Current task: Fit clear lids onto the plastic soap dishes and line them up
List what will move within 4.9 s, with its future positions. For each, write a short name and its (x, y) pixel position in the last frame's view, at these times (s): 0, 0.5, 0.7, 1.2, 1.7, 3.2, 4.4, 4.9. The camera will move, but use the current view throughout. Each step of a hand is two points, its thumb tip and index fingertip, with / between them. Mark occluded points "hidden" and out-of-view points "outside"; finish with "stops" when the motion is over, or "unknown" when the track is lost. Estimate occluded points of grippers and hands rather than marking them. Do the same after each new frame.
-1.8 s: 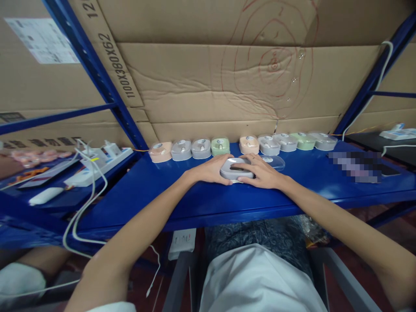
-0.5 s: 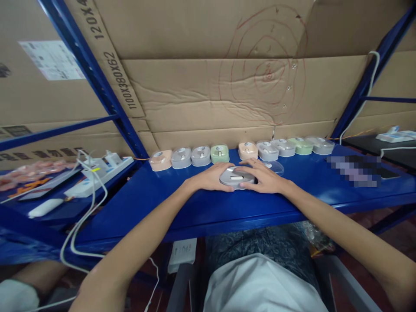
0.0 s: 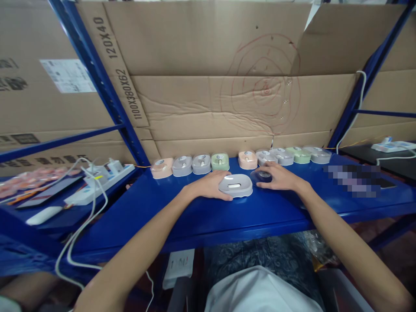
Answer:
gray soap dish: (235, 185) (236, 185) (243, 186) (246, 187) (245, 187) (233, 171) (229, 163) (230, 161)
clear plastic lid: (262, 176) (267, 165) (252, 167) (245, 182) (245, 182) (233, 167) (229, 159) (230, 158)
left hand: (232, 201)/(234, 179) (232, 199)/(233, 176) (239, 199)/(237, 169) (242, 200)/(239, 171) (242, 200)/(240, 174) (217, 174)/(217, 161) (217, 174)/(216, 161) (220, 175)/(216, 166)
right hand: (257, 185)/(254, 173) (258, 173)/(258, 160) (252, 177)/(247, 160) (245, 191)/(238, 175) (245, 194)/(238, 176) (232, 180)/(236, 163) (227, 170)/(232, 156) (229, 183)/(230, 168)

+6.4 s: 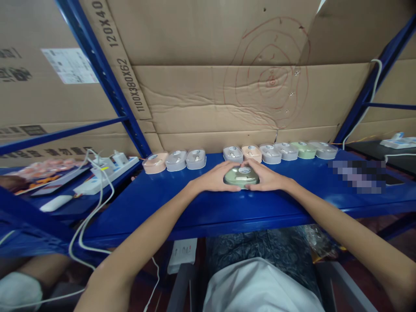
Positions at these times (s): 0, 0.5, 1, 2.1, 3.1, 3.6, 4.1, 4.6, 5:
clear plastic lid: (241, 173) (247, 175) (247, 174) (256, 162) (268, 171) (268, 170) (275, 169) stops
left hand: (241, 189)/(244, 166) (246, 193)/(247, 166) (245, 194)/(246, 164) (241, 195)/(240, 162) (236, 195)/(238, 171) stops
right hand: (246, 187)/(241, 170) (246, 189)/(245, 170) (246, 183)/(245, 167) (257, 155)/(250, 162) (271, 178)/(264, 165) (271, 176)/(264, 165) (242, 183)/(235, 162) (239, 190)/(235, 175) (239, 188)/(234, 175)

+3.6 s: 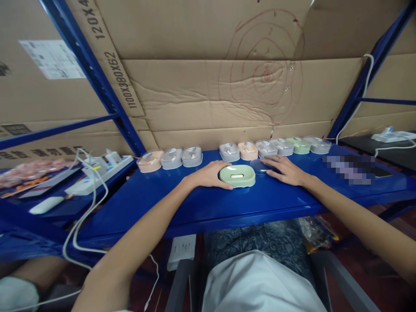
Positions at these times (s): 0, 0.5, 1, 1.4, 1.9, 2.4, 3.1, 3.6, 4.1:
green slotted soap dish: (237, 176) (236, 175) (236, 176) (236, 175) (236, 173) (243, 162) (236, 185) (234, 189) (234, 189)
white soap dish base: hidden hidden hidden hidden (238, 184) (233, 178) (224, 172) stops
left hand: (233, 190)/(235, 168) (235, 189)/(236, 166) (234, 189)/(236, 170) (233, 189)/(236, 168) (233, 189)/(234, 162) (229, 190)/(230, 171) (218, 186)/(220, 171) stops
right hand: (267, 172)/(260, 161) (238, 180)/(231, 158) (236, 186)/(231, 171) (235, 185)/(231, 171) (235, 179)/(232, 169) (242, 166)/(240, 160) (238, 196)/(230, 179) (236, 201)/(228, 184) (237, 202)/(228, 182)

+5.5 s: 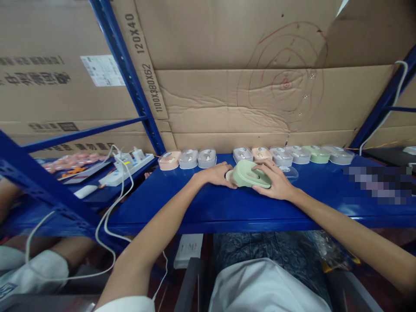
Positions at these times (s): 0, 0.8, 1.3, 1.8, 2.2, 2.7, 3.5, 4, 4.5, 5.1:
clear plastic lid: (287, 172) (287, 172) (287, 172) (287, 172) (287, 172) (287, 172) (279, 170) (277, 170) (268, 165) (254, 176)
white soap dish base: (231, 177) (243, 188) (245, 191) (245, 192) (244, 192) (244, 192) (248, 192) (249, 192) (250, 192) hidden
left hand: (237, 189)/(235, 175) (235, 196)/(240, 176) (235, 195)/(237, 177) (236, 196)/(235, 178) (236, 195)/(232, 180) (237, 196)/(231, 180) (241, 195)/(241, 174) (240, 195)/(240, 176) (244, 195)/(243, 177) (246, 192)/(247, 172)
right hand: (253, 187)/(252, 171) (249, 189)/(245, 174) (247, 190)/(243, 178) (248, 190)/(243, 179) (247, 191)/(243, 180) (247, 193)/(243, 182) (270, 171)/(271, 169) (273, 179)/(268, 166) (264, 175)/(258, 160) (255, 183)/(249, 169)

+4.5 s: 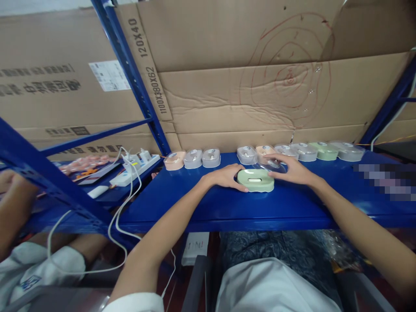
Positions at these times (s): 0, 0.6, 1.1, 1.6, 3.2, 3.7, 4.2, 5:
green slotted soap dish: (255, 180) (258, 181) (260, 179) (259, 179) (249, 180) (232, 169) (236, 167) (233, 157)
clear plastic lid: (273, 163) (259, 175) (259, 175) (259, 176) (248, 176) (232, 165) (235, 162) (232, 153)
left hand: (249, 193)/(248, 175) (251, 191)/(252, 171) (253, 191)/(253, 169) (256, 192)/(257, 164) unknown
right hand: (269, 173)/(263, 158) (260, 182)/(253, 167) (258, 186)/(250, 169) (258, 188)/(250, 169) (256, 191)/(253, 163) (255, 189)/(251, 170) (256, 189)/(252, 170) (256, 190)/(252, 175)

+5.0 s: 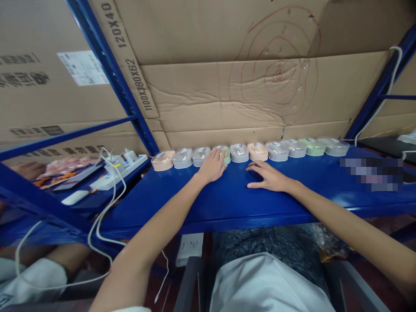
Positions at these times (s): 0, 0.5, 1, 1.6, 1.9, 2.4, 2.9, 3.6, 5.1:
gray soap dish: (201, 157) (201, 157) (201, 157) (205, 165) (208, 174) (242, 177) (247, 175) stops
clear plastic lid: (201, 153) (201, 153) (201, 153) (204, 160) (208, 168) (242, 173) (247, 171) (247, 170) (282, 164)
left hand: (226, 165)/(226, 152) (229, 165)/(226, 150) (216, 166)/(207, 150) (216, 164)/(206, 159) (219, 172)/(213, 162) (239, 185)/(249, 173) (245, 192)/(250, 165) (249, 189)/(248, 164) (249, 191)/(245, 161)
right hand: (247, 188)/(243, 172) (247, 188)/(244, 173) (247, 187)/(244, 173) (247, 186)/(244, 173) (247, 185)/(244, 173) (247, 190)/(244, 161) (247, 189)/(246, 164) (247, 186)/(245, 163) (282, 175)/(280, 159)

